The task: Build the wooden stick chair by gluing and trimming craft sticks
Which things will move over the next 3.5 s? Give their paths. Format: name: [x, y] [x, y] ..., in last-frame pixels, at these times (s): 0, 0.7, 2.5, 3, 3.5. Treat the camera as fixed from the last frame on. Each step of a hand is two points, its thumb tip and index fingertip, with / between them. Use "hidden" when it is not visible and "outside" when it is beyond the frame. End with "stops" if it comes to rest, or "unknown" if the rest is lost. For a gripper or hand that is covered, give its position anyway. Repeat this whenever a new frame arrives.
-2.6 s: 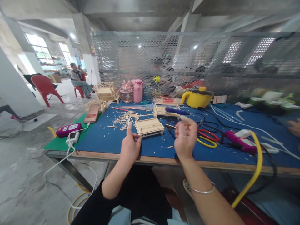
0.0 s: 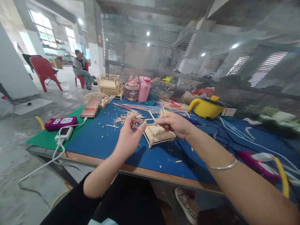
short wooden stick: [152, 117] [150, 127] hidden hidden hidden
left hand: [146, 123]/[140, 116] [143, 140]/[136, 128] unknown
right hand: [154, 122]/[160, 125] [151, 130]/[160, 131] [138, 120]/[140, 121] [137, 120]/[139, 121] [136, 119]/[136, 120]

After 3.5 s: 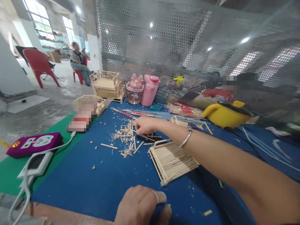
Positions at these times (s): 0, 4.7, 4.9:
short wooden stick: hidden [180, 116] [172, 144]
left hand: [163, 204]/[164, 200] [149, 178]/[144, 172] [167, 164]/[155, 146]
right hand: [139, 134]/[140, 135] [179, 111]/[175, 110] [170, 141]/[157, 131]

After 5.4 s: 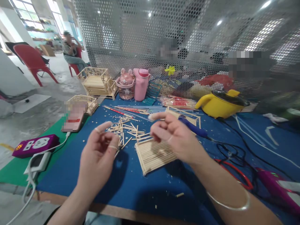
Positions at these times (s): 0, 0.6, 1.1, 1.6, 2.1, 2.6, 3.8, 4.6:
wooden stick chair frame: [155, 154] [155, 154] [155, 154] [155, 154] [155, 154] [148, 155] stops
short wooden stick: hidden hidden [154, 152] [146, 150] [143, 154] stops
left hand: [119, 136]/[112, 123] [117, 159]/[114, 151] [143, 165]/[135, 148] [151, 176]/[129, 138] [150, 173]/[131, 137] [148, 170]/[131, 136] [150, 164]/[134, 135] [150, 164]/[136, 137]
right hand: [151, 127]/[150, 120] [177, 120]/[171, 118] [152, 154]/[153, 157] [141, 144]/[144, 150] [137, 149]/[142, 156] stops

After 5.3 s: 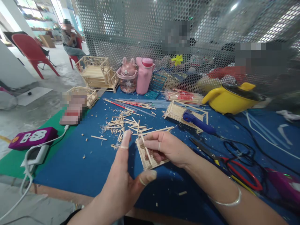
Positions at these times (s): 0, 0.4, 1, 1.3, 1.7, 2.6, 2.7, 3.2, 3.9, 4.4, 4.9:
wooden stick chair frame: [152, 153] [151, 152] [161, 159] [161, 175] [157, 175] [160, 189] stops
short wooden stick: [147, 150] [151, 148] [173, 152] [227, 181] [204, 196] [153, 180] [154, 181] [154, 182] [163, 185] [159, 181] [158, 179]
left hand: [148, 168]/[128, 133] [143, 170]/[142, 153] [141, 164]/[141, 145] [141, 184]/[143, 176] [138, 184]/[136, 166] [145, 183]/[149, 171] [147, 183]/[149, 170] [146, 185]/[148, 171] [141, 185]/[147, 180] [142, 183]/[144, 165] [143, 182]/[146, 173]
right hand: [141, 143]/[141, 148] [147, 141]/[145, 144] [168, 145]/[166, 145] [233, 178]/[223, 167] [201, 206]/[196, 192] [167, 185]/[157, 180] [167, 187]/[158, 181] [167, 190]/[159, 183] [189, 191]/[185, 178] [179, 186]/[172, 181] [177, 183]/[170, 179]

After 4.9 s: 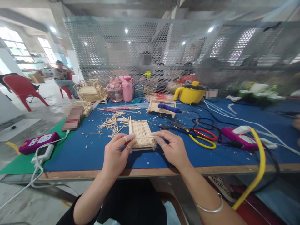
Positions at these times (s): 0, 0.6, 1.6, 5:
left hand: [133, 140]/[135, 135] [134, 141]/[136, 137] [134, 141]/[136, 135] [75, 112]/[88, 109]
right hand: [155, 136]/[152, 136] [159, 137]/[155, 133] [156, 136]/[153, 135] [189, 173]/[182, 163]

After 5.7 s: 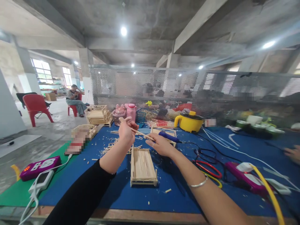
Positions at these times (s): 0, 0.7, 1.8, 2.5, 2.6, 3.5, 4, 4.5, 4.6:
long wooden stick: [142, 134] [139, 135] [156, 172] [153, 172] [152, 172] [151, 170] stops
left hand: [122, 118]/[130, 118] [124, 127]/[124, 127] [134, 175]/[134, 161] [133, 174]/[134, 166] [133, 174]/[135, 166] stops
right hand: [146, 140]/[145, 140] [148, 142]/[147, 141] [174, 175]/[167, 169] [173, 173]/[166, 169] [173, 173]/[166, 169] [161, 172]/[155, 169] [159, 172]/[154, 171] [156, 171]/[154, 171] [155, 171]/[155, 171]

